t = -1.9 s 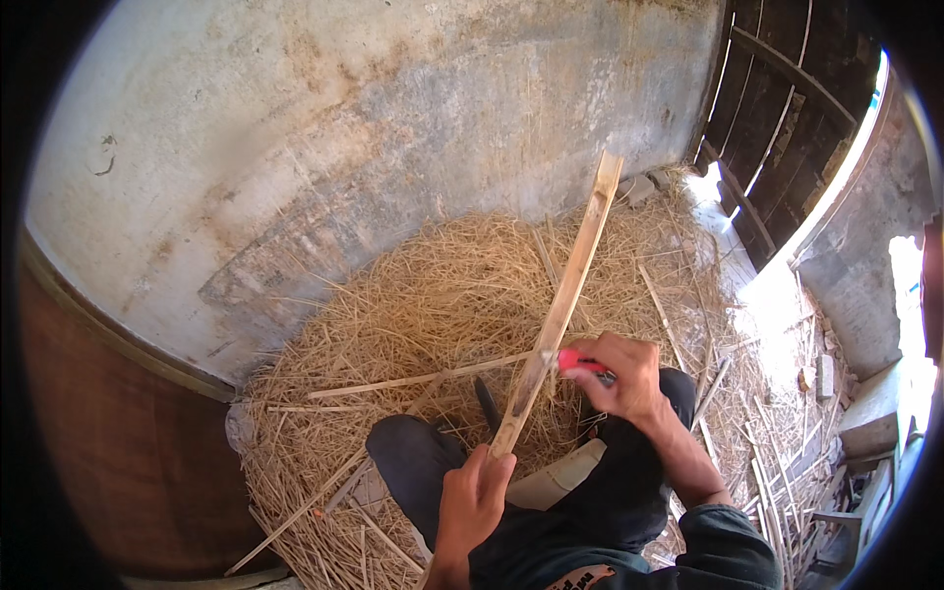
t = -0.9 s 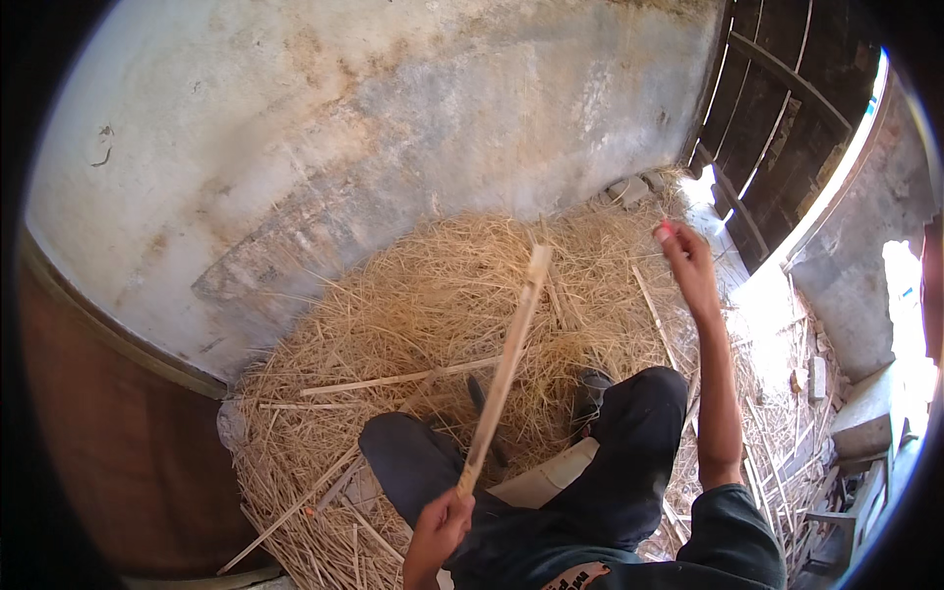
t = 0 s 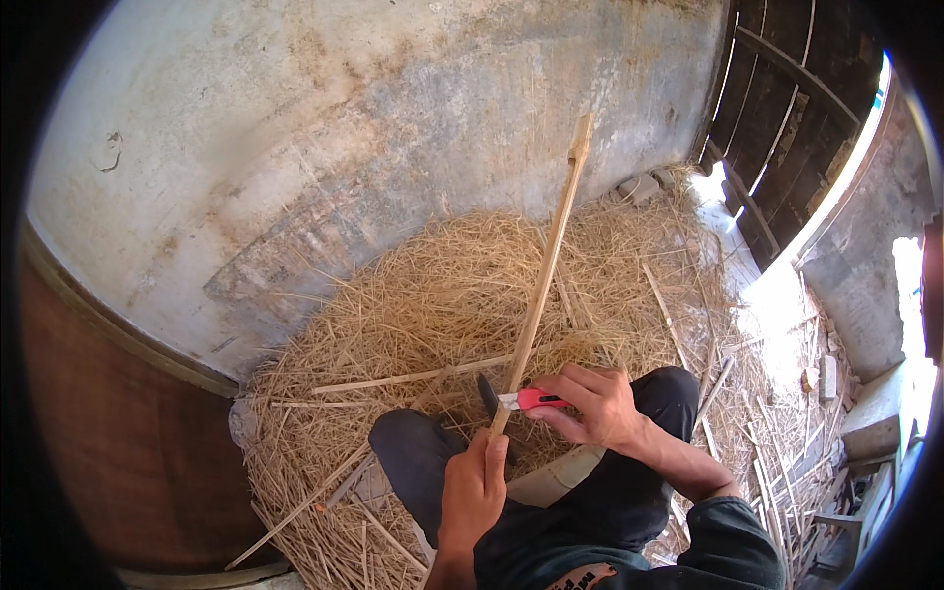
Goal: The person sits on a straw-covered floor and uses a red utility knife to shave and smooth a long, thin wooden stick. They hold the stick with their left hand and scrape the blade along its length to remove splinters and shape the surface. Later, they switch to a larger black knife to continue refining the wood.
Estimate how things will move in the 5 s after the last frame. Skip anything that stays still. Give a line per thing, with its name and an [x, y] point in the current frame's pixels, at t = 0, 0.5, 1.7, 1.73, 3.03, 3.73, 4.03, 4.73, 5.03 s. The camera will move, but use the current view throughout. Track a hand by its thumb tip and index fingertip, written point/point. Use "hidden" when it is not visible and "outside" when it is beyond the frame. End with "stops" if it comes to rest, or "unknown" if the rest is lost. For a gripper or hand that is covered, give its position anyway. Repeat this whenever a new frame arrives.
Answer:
long flat bamboo stick: [541, 291] [540, 306] [548, 324] [550, 324] [492, 318] [547, 336] [550, 338] [517, 301] [519, 280]
red utility knife: [534, 398] [556, 350] [599, 260] [602, 260] [638, 277] [646, 267] [638, 264] [590, 285] [541, 351]
left hand: [499, 435]/[498, 457] [498, 449]/[495, 470] [517, 438]/[512, 430] [518, 438]/[512, 429] [476, 441]/[473, 430] [506, 448]/[502, 436] [506, 450]/[506, 436] [483, 424]/[494, 409] [489, 413]/[498, 394]
right hand: [532, 414]/[538, 385] [554, 355]/[562, 335] [595, 268]/[578, 256] [597, 268]/[581, 256] [607, 276]/[591, 255] [601, 263]/[599, 263] [603, 262]/[600, 262] [585, 294]/[580, 289] [539, 364]/[538, 339]

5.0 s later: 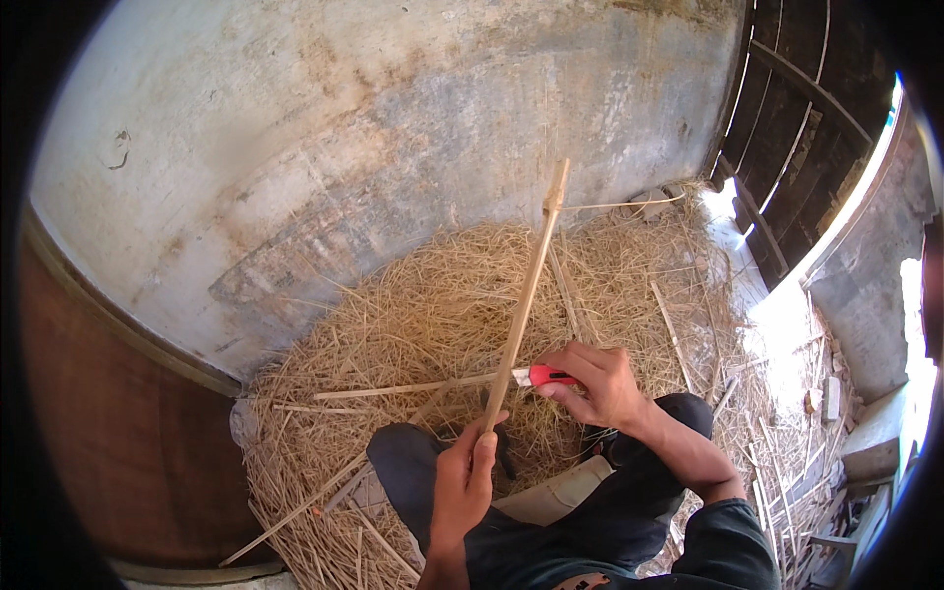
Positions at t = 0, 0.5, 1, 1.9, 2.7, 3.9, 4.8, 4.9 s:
long flat bamboo stick: [525, 302] [535, 304] [537, 329] [537, 356] [501, 314] [520, 301] [521, 305] [526, 298]
red utility knife: [544, 376] [535, 386] [562, 332] [583, 289] [616, 318] [522, 386] [533, 389] [525, 398]
left hand: [489, 435]/[499, 416] [499, 434]/[504, 422] [495, 451]/[502, 442] [503, 474]/[497, 457] [480, 440]/[473, 427] [488, 435]/[493, 439] [492, 444]/[490, 437] [496, 439]/[492, 433]
right hand: [541, 390]/[542, 365] [533, 399]/[538, 373] [559, 348]/[565, 328] [584, 300]/[577, 297] [583, 334]/[593, 324] [523, 398]/[527, 376] [532, 396]/[533, 373] [524, 410]/[526, 385]

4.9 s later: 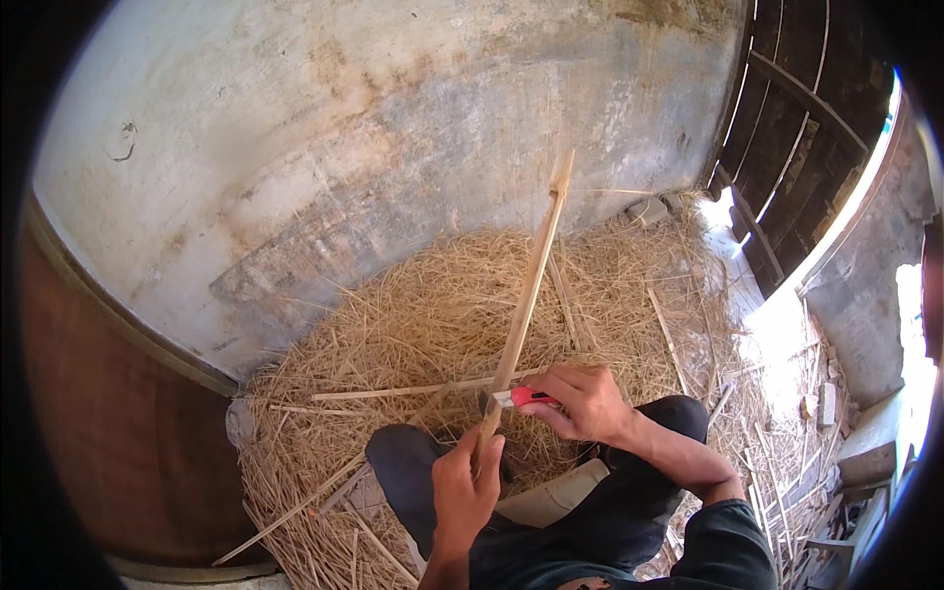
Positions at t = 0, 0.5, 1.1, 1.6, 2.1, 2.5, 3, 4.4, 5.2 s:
long flat bamboo stick: [528, 299] [527, 302] [533, 369] [530, 358] [533, 316] [530, 325] [522, 343] [436, 325] [432, 328]
red utility knife: [527, 397] [523, 394] [589, 293] [578, 305] [529, 401] [540, 378] [554, 347] [560, 343] [547, 379]
large black knife: [483, 412] [483, 412] [483, 412] [483, 412] [483, 412] [483, 412] [483, 412] [483, 412] [493, 432]
left hand: [498, 437]/[493, 432] [499, 438]/[490, 434] [497, 488]/[490, 487] [496, 477]/[486, 468] [504, 453]/[489, 440] [502, 457]/[492, 448] [494, 476]/[483, 470] [426, 460]/[442, 455] [419, 459]/[444, 456]
right hand: [526, 409]/[527, 384] [524, 407]/[527, 382] [584, 295]/[590, 286] [579, 316]/[571, 319] [525, 414]/[531, 392] [536, 391]/[540, 370] [549, 356]/[554, 341] [561, 354]/[562, 341] [503, 451]/[517, 438]

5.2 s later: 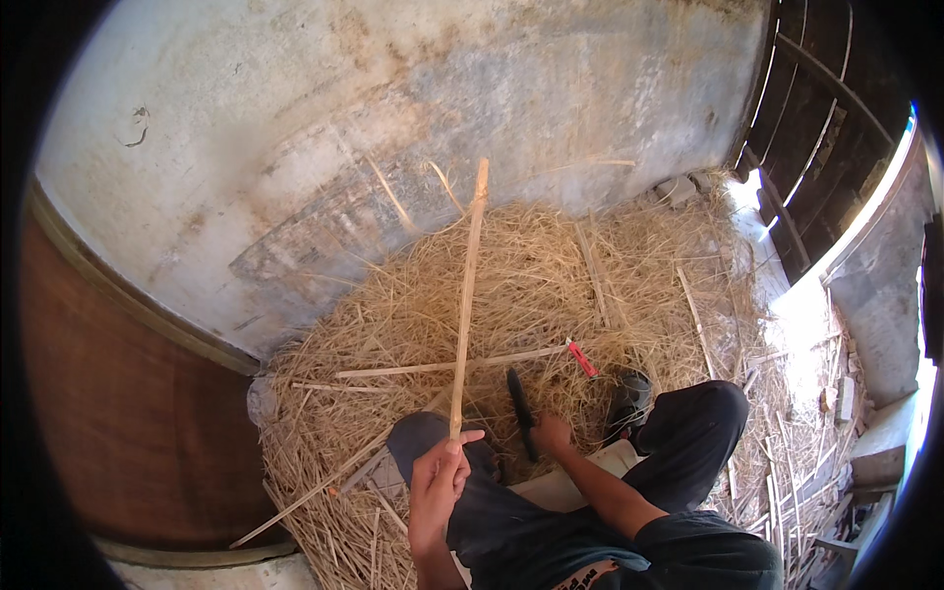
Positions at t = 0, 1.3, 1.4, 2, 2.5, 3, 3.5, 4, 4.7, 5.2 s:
long flat bamboo stick: [466, 302] [458, 306] [458, 302] [522, 317] [530, 322] [531, 325] [531, 342] [537, 319] [575, 359] [590, 346]
large black knife: [521, 410] [548, 390] [580, 370] [548, 302] [586, 230] [575, 267] [600, 217] [637, 222] [686, 215] [739, 223]
left hand: [451, 439]/[475, 436] [456, 438]/[451, 425] [458, 434]/[452, 421] [506, 440]/[494, 429] [505, 440]/[495, 429] [511, 438]/[499, 430] [513, 446]/[504, 440] [498, 446]/[520, 448] [514, 451]/[546, 471] [529, 466]/[492, 434]
right hand: [529, 429]/[543, 417] [539, 395]/[549, 407] [566, 368]/[567, 378] [586, 323]/[611, 306] [624, 253]/[631, 238] [602, 300]/[619, 290] [617, 255]/[630, 258] [641, 271]/[632, 296] [632, 244]/[598, 248] [672, 236]/[640, 237]

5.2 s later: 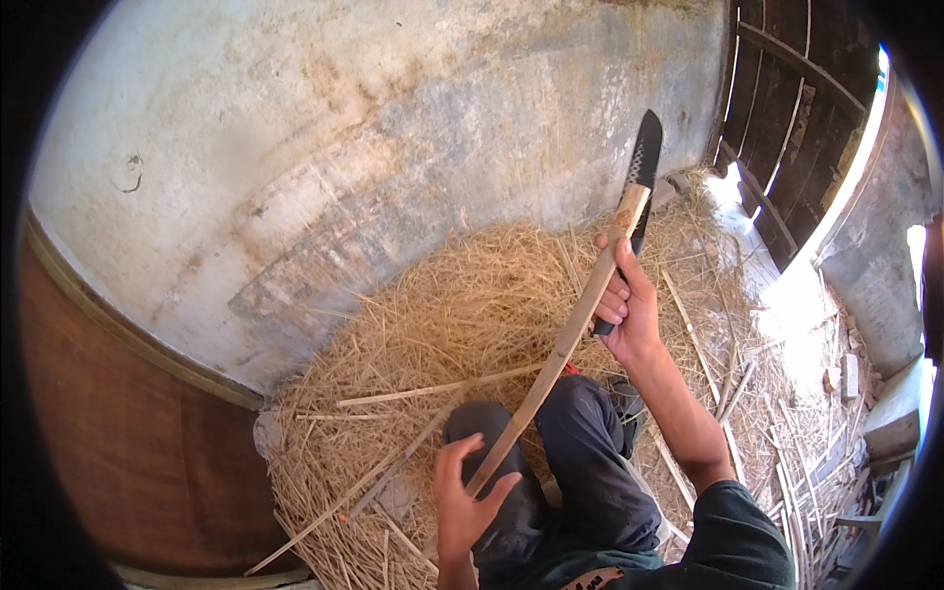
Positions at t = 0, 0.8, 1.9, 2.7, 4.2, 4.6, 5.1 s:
long flat bamboo stick: [561, 354] [421, 382] [418, 270] [419, 247] [409, 255] [405, 259] [400, 263]
large black knife: [639, 221] [630, 264] [656, 321] [565, 377] [567, 269] [559, 274] [606, 258]
left hand: [516, 473]/[478, 445] [297, 479]/[261, 435] [451, 285]/[452, 270] [349, 52]/[403, 62] [353, 100]/[362, 96] [343, 106]/[353, 101] [343, 116]/[352, 113]
right hand: [629, 241]/[600, 245] [633, 244]/[627, 256] [653, 348]/[639, 363] [555, 368]/[555, 390] [565, 334]/[535, 355] [560, 338]/[531, 362] [589, 324]/[554, 347]

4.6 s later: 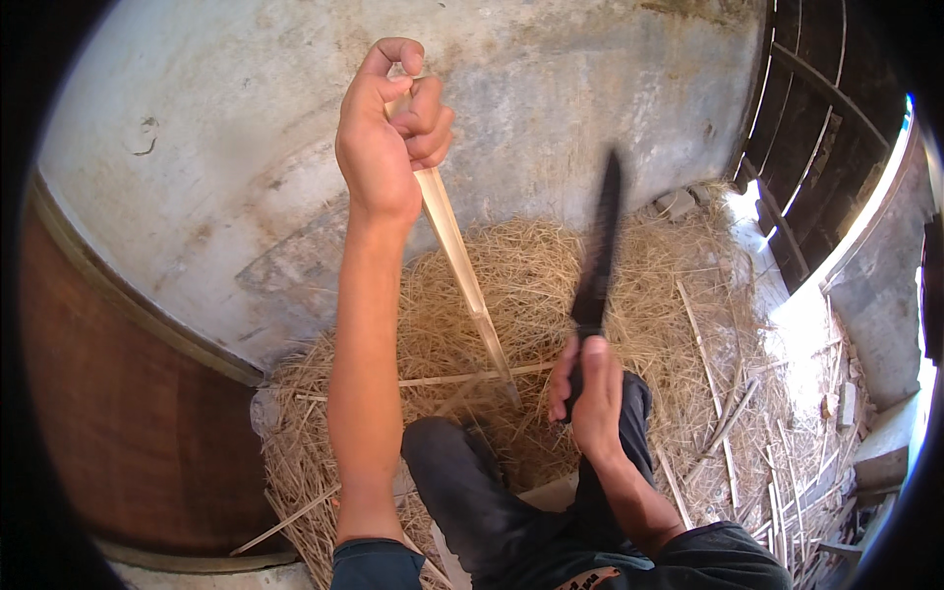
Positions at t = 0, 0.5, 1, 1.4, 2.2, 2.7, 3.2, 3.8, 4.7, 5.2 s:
long flat bamboo stick: [454, 248] [453, 252] [447, 256] [442, 265] [434, 269] [422, 265] [433, 263] [445, 259] [445, 269] [448, 268]
large black knife: [597, 277] [648, 266] [635, 267] [650, 263] [558, 292] [577, 292] [600, 277] [656, 306] [683, 276] [639, 300]
left hand: [403, 76]/[415, 72] [407, 85]/[417, 84] [387, 94]/[400, 90] [382, 99]/[398, 94] [371, 104]/[381, 102] [361, 107]/[373, 104] [380, 105]/[394, 99] [393, 101]/[407, 94] [397, 107]/[410, 89] [399, 107]/[410, 88]
right hand: [593, 342]/[560, 364] [626, 331]/[587, 351] [602, 345]/[567, 366] [632, 340]/[592, 359] [577, 354]/[556, 376] [587, 355]/[563, 373] [605, 347]/[570, 367] [610, 369]/[572, 386] [617, 358]/[587, 370] [590, 367]/[562, 383]

